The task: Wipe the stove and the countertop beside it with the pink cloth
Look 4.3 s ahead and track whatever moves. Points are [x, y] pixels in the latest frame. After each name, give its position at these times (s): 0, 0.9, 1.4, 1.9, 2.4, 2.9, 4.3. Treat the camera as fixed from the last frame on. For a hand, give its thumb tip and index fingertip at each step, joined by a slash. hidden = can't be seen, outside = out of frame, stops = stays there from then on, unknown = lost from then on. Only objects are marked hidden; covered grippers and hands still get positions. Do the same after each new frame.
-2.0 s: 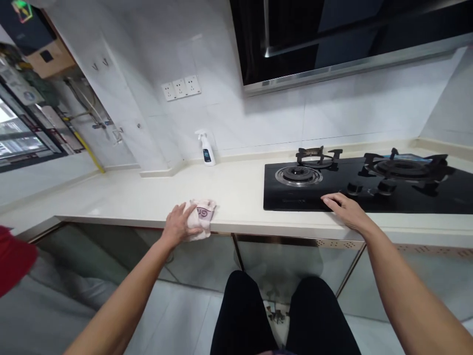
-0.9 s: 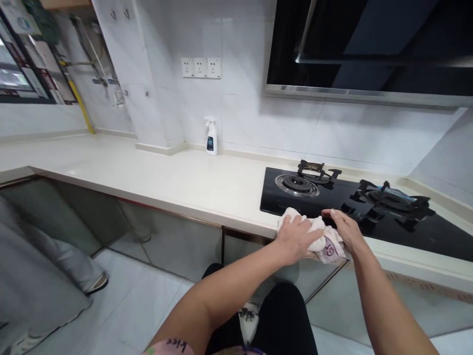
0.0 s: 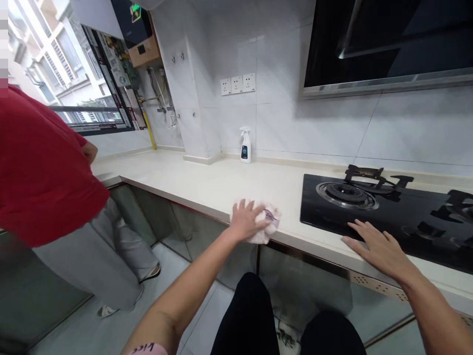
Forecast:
pink cloth: [259, 222] [234, 192] [281, 183] [288, 204] [254, 189] [294, 185] [360, 235]
left hand: [270, 222]/[265, 206] [239, 187]/[230, 180] [285, 177]/[279, 174] [296, 202]/[294, 196] [258, 185]/[254, 182] [297, 179]/[295, 177] [387, 245]/[386, 233]
right hand: [344, 240]/[347, 227] [346, 248]/[344, 229] [344, 240]/[344, 227] [347, 240]/[346, 228] [347, 238]/[346, 227] [348, 235]/[346, 226] [390, 228]/[388, 225]

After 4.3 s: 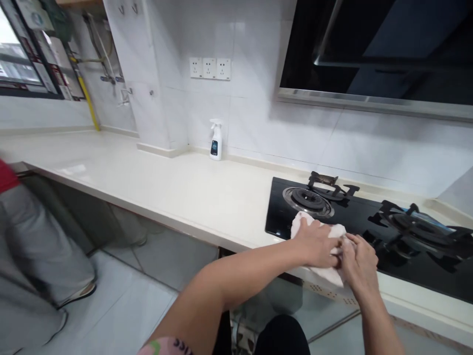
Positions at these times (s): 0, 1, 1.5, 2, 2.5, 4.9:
pink cloth: [319, 247] [162, 211] [261, 250] [184, 224] [229, 237] [166, 219]
left hand: [341, 257]/[340, 244] [166, 207]/[163, 203] [269, 267]/[266, 251] [183, 232]/[180, 218] [232, 244]/[227, 231] [165, 227]/[161, 214]

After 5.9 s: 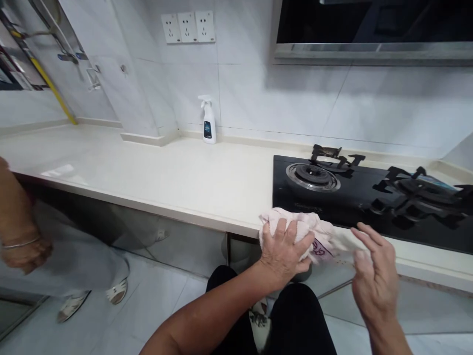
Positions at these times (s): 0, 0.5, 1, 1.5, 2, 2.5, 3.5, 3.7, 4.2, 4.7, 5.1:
pink cloth: [305, 237] [293, 231] [365, 248] [435, 264] [275, 223] [426, 257] [371, 238] [341, 220] [323, 213] [306, 206] [294, 202]
left hand: [308, 256]/[312, 234] [235, 208]/[244, 202] [245, 201]/[244, 197] [248, 203]/[247, 197] [246, 198]/[243, 194] [246, 200]/[243, 195] [247, 202]/[244, 196] [246, 201]/[244, 196] [245, 199]/[243, 197] [246, 201]/[246, 197] [247, 202]/[247, 197]
right hand: [350, 250]/[345, 229] [260, 236]/[266, 217] [350, 259]/[358, 244] [408, 254]/[422, 249] [247, 234]/[256, 219] [404, 261]/[418, 251] [350, 217]/[352, 212] [325, 201]/[325, 198] unknown

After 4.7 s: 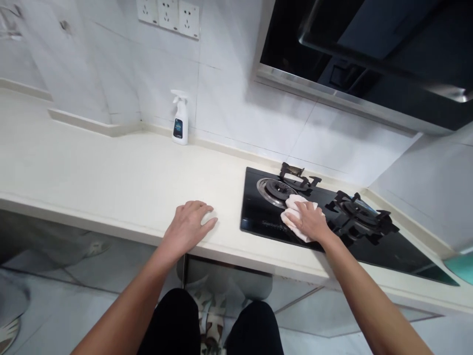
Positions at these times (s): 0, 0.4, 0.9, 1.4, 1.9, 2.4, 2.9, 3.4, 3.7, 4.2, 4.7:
pink cloth: [273, 227] [262, 221] [250, 243] [310, 234] [286, 232] [259, 229] [240, 192] [253, 179] [239, 175] [239, 194] [230, 235]
left hand: [212, 219]/[213, 213] [213, 220]/[214, 214] [213, 219]/[213, 214] [213, 219]/[213, 214] [213, 220]/[214, 214] [214, 222]/[214, 214] [213, 224]/[216, 215] [216, 229]/[219, 219] [219, 231]/[219, 223] [212, 223]/[211, 208] [216, 225]/[212, 203]

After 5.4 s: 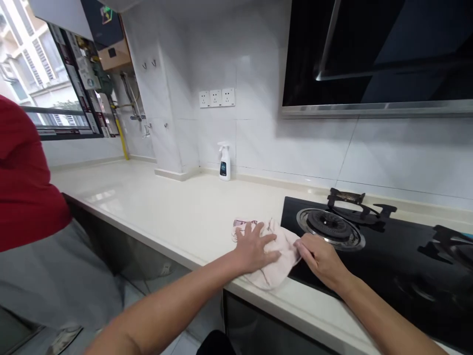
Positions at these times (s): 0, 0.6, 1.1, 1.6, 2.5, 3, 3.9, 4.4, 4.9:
pink cloth: [268, 253] [274, 203] [219, 191] [215, 198] [228, 206] [178, 212] [196, 222] [139, 229] [205, 271]
left hand: [282, 257]/[276, 237] [284, 204]/[278, 197] [227, 189]/[221, 187] [227, 196]/[219, 193] [235, 206]/[231, 201] [190, 210]/[184, 207] [204, 222]/[200, 214] [144, 228]/[134, 223] [213, 267]/[193, 258]
right hand: [298, 245]/[296, 254] [270, 294]/[275, 299] unknown

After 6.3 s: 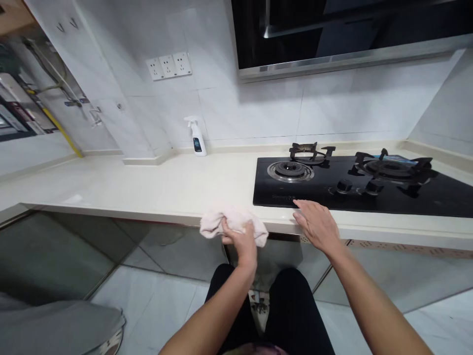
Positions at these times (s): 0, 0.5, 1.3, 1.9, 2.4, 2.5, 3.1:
pink cloth: [234, 226] [309, 247] [283, 231] [275, 218] [403, 225] [436, 230] [350, 225]
left hand: [247, 222]/[223, 221] [323, 261]/[304, 231] [256, 210]/[257, 200] [234, 198]/[232, 195] stops
right hand: [296, 215]/[293, 202] [335, 246]/[327, 232] [283, 234]/[282, 225] [271, 238]/[265, 216] [404, 244]/[406, 215] [432, 244]/[437, 216] [315, 223]/[317, 210]

